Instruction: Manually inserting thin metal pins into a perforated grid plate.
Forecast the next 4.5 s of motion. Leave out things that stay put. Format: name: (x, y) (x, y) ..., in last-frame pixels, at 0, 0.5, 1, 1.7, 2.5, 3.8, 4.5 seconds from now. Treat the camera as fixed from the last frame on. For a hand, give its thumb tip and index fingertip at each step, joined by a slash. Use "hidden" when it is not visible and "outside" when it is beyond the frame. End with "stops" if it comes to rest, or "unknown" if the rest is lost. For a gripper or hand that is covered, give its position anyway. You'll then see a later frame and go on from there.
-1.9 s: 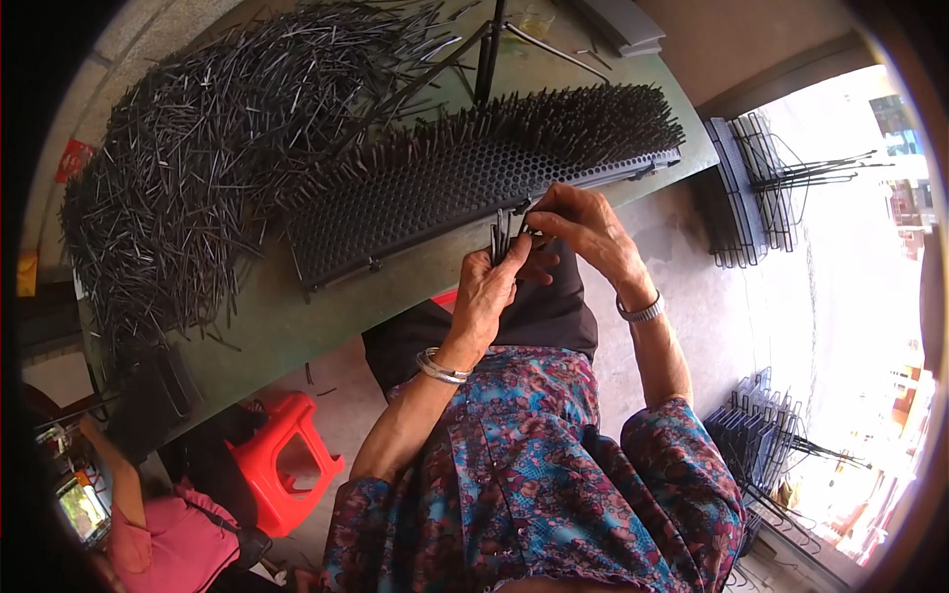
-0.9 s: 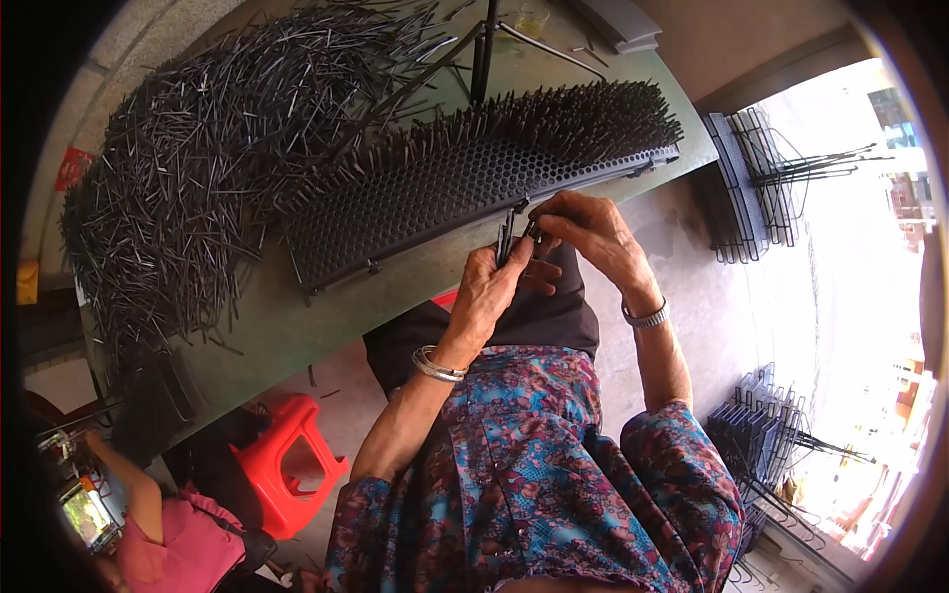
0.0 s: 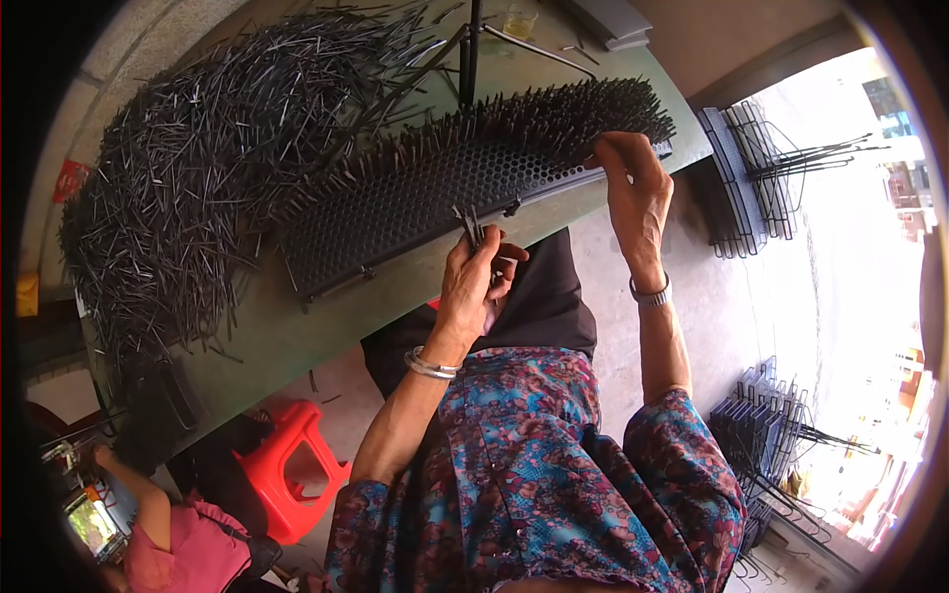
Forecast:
small bunch of thin dark metal pins: (472, 230) (474, 226) (473, 227) (473, 226) (465, 232) (494, 232) (506, 239)
left hand: (491, 220)/(509, 240) (490, 223)/(512, 232) (478, 222)/(500, 226) (484, 224)/(502, 228) (483, 228)/(502, 232) (506, 232)/(525, 236) (521, 237)/(540, 249)
right hand: (600, 148)/(600, 143) (592, 138)/(595, 133) (586, 141)/(587, 134) (563, 150)/(565, 136) (602, 177)/(609, 173) (600, 156)/(609, 152) (540, 222)/(541, 215)

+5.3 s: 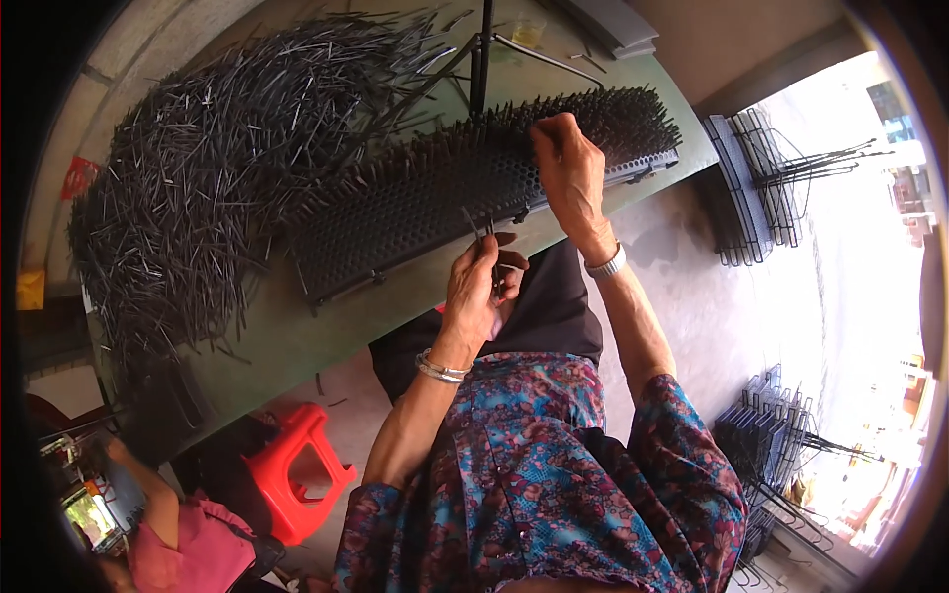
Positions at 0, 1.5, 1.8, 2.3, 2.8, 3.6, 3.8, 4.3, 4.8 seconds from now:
small bunch of thin dark metal pins: (482, 231) (497, 242) (497, 240) (499, 240) (498, 243) (499, 245) (500, 243) hidden hidden
left hand: (490, 228)/(514, 236) (512, 238)/(537, 255) (514, 240)/(539, 256) (517, 242)/(542, 257) (516, 249)/(542, 260) (516, 253)/(542, 262) (516, 248)/(542, 260) (526, 252)/(534, 255) (520, 253)/(534, 255)
right hand: (535, 133)/(540, 126) (551, 129)/(556, 123) (550, 132)/(557, 127) (547, 126)/(547, 120) (540, 119)/(537, 114) (530, 132)/(531, 122) (534, 136)/(536, 121) (559, 175)/(557, 167) (544, 132)/(544, 126)

